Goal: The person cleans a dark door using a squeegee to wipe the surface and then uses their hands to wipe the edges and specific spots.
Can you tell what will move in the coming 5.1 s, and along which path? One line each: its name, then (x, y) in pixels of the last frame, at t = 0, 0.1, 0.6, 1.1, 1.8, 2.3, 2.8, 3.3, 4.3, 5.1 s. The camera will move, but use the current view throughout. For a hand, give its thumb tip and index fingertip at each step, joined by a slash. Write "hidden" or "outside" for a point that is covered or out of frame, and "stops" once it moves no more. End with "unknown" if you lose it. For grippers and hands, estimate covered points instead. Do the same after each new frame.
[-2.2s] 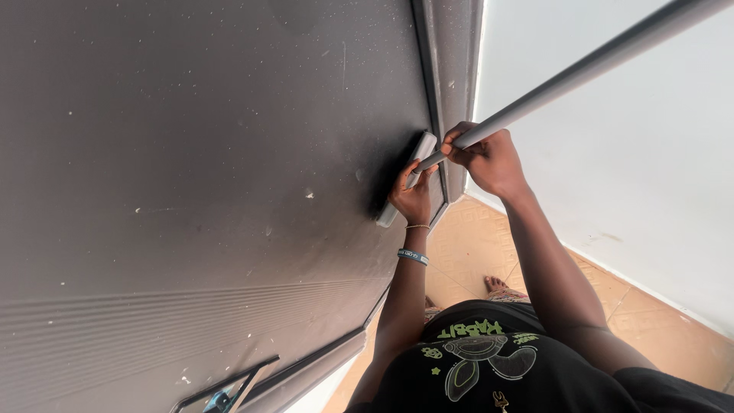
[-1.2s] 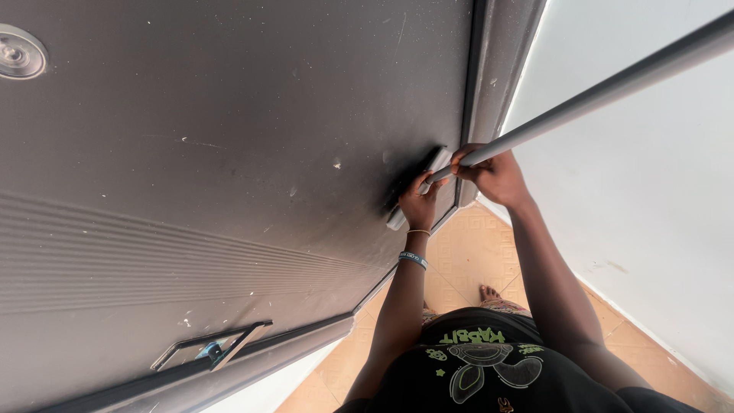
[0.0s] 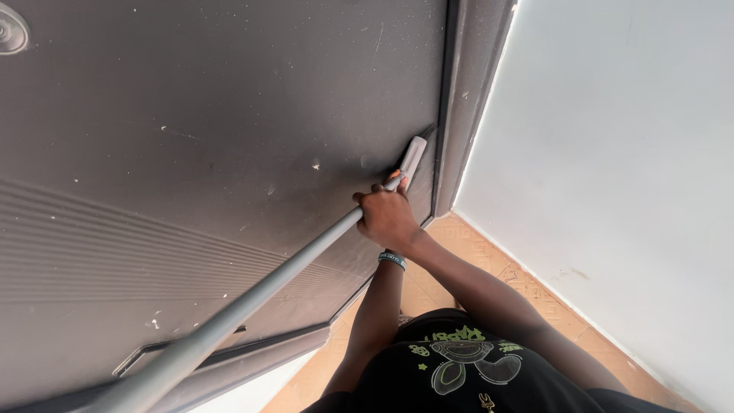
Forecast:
gray long-handled broom: (321, 243) (309, 236) (305, 231) (321, 242) (308, 228) (315, 225) (311, 227) (317, 219) (328, 224) (315, 210)
left hand: (408, 204)/(405, 195) (408, 203)/(405, 195) (416, 192)/(415, 180) (412, 162)/(414, 145) (415, 122)/(406, 103) (418, 107)/(408, 88) (417, 104)/(406, 85) (421, 103)/(409, 78) (412, 106)/(411, 76) (405, 119)/(425, 77)
right hand: (367, 217)/(361, 201) (368, 213)/(361, 198) (368, 206)/(364, 196) (360, 217)/(354, 203) (347, 204)/(337, 183) (351, 200)/(341, 179) (346, 197)/(330, 172) (351, 197)/(326, 163) (366, 198)/(343, 169) (367, 183)/(351, 158)

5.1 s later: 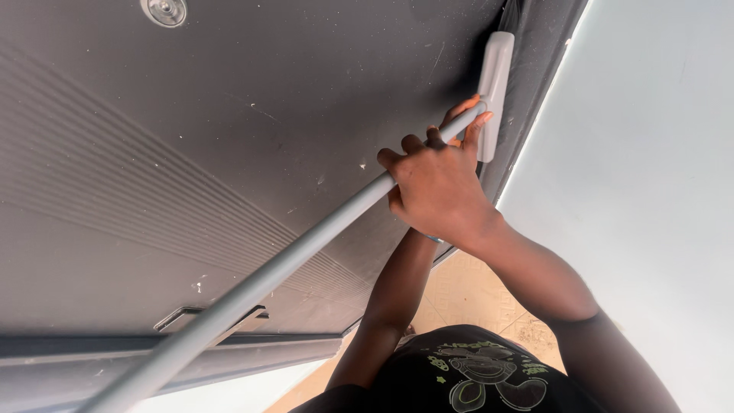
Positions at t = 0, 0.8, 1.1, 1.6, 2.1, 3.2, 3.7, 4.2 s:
gray long-handled broom: (356, 206) (336, 198) (364, 104) (449, 56) (530, 57) (628, 66) (613, 87) (595, 122)
left hand: (454, 132)/(477, 97) (405, 138)/(433, 106) (460, 130)/(444, 116) (451, 137)/(442, 121) (484, 125)/(474, 115) (527, 112)/(519, 95) (519, 132)/(510, 117) (503, 163)/(498, 148)
right hand: (409, 187)/(398, 162) (394, 176)/(371, 154) (426, 133)/(411, 108) (444, 97)/(435, 102) (504, 82)/(489, 80) (599, 79)/(581, 69) (576, 103)/(560, 95) (549, 136)/(538, 133)

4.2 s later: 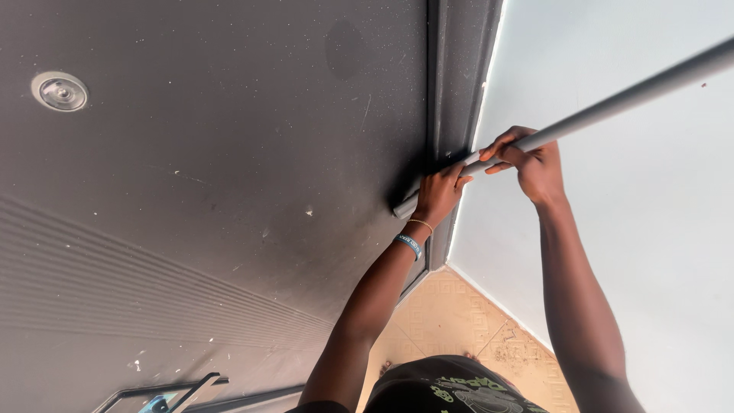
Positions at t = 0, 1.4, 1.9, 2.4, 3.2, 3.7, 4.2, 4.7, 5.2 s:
gray long-handled broom: (548, 134) (545, 170) (546, 163) (542, 170) (535, 196) (529, 214) (538, 223) (531, 211) (523, 210)
left hand: (470, 179)/(464, 165) (452, 200)/(447, 190) (447, 200)/(440, 193) (442, 201)/(435, 192) (438, 206)/(432, 195) (433, 217)/(426, 206) (431, 219)/(426, 208) (427, 216)/(421, 206) (430, 208)/(425, 197)
right hand: (506, 152)/(495, 150) (490, 185)/(480, 185) (497, 181)/(488, 181) (490, 192)/(481, 192) (486, 205)/(478, 201) (474, 224)/(469, 219) (483, 228)/(476, 224) (482, 219)/(474, 216) (493, 210)/(489, 210)

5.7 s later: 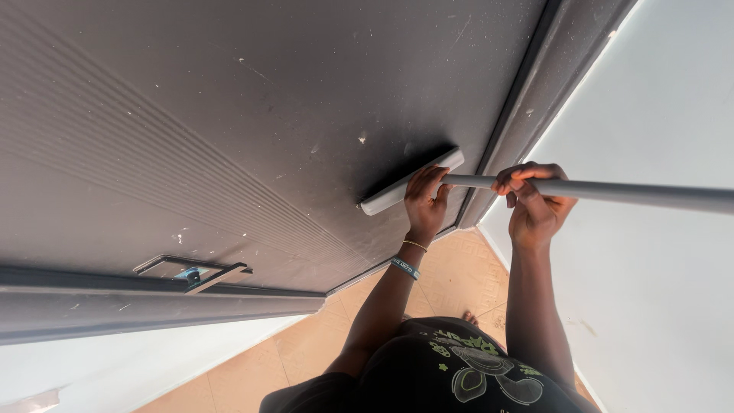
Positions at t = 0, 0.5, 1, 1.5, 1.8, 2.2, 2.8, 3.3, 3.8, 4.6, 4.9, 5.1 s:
gray long-handled broom: (556, 188) (537, 188) (530, 166) (529, 157) (544, 186) (535, 162) (553, 142) (487, 174) (452, 203) (478, 213) (464, 211) (480, 212)
left hand: (452, 180)/(449, 168) (473, 168)/(477, 154) (442, 171)/(440, 159) (435, 179)/(431, 167) (448, 184)/(445, 171) (446, 194)/(451, 183) (453, 197)/(455, 187) (449, 208)/(449, 199) (442, 211)/(440, 210) (451, 211)/(452, 202) stops
right hand: (523, 178)/(524, 174) (667, 221)/(663, 217) (496, 157)/(500, 158) (504, 153)/(505, 150) (526, 180)/(520, 177) (466, 180)/(462, 175) (477, 181)/(476, 173) (459, 200)/(453, 193) (439, 215)/(435, 210) (464, 223)/(460, 217) (455, 225)/(451, 217) (467, 225)/(466, 218)

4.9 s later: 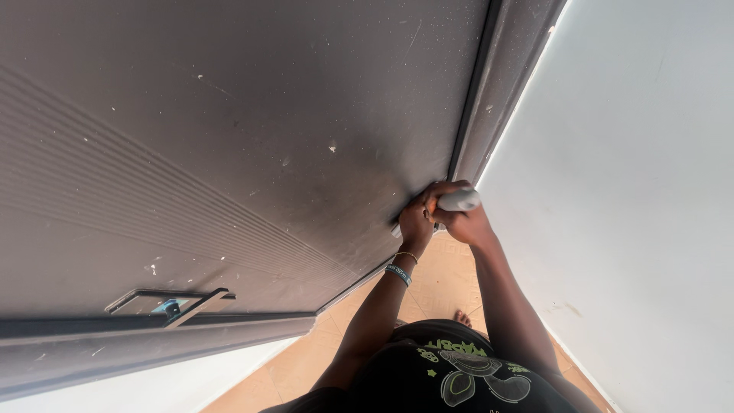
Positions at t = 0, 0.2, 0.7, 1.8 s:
gray long-handled broom: (447, 202) (464, 202) (462, 202) (474, 194)
left hand: (433, 203)/(433, 197) (433, 206)/(434, 197) (433, 206)/(433, 193) (454, 199)/(451, 190)
right hand: (439, 217)/(435, 210) (452, 217)/(450, 209) (441, 206)/(441, 206) (444, 183)/(446, 200)

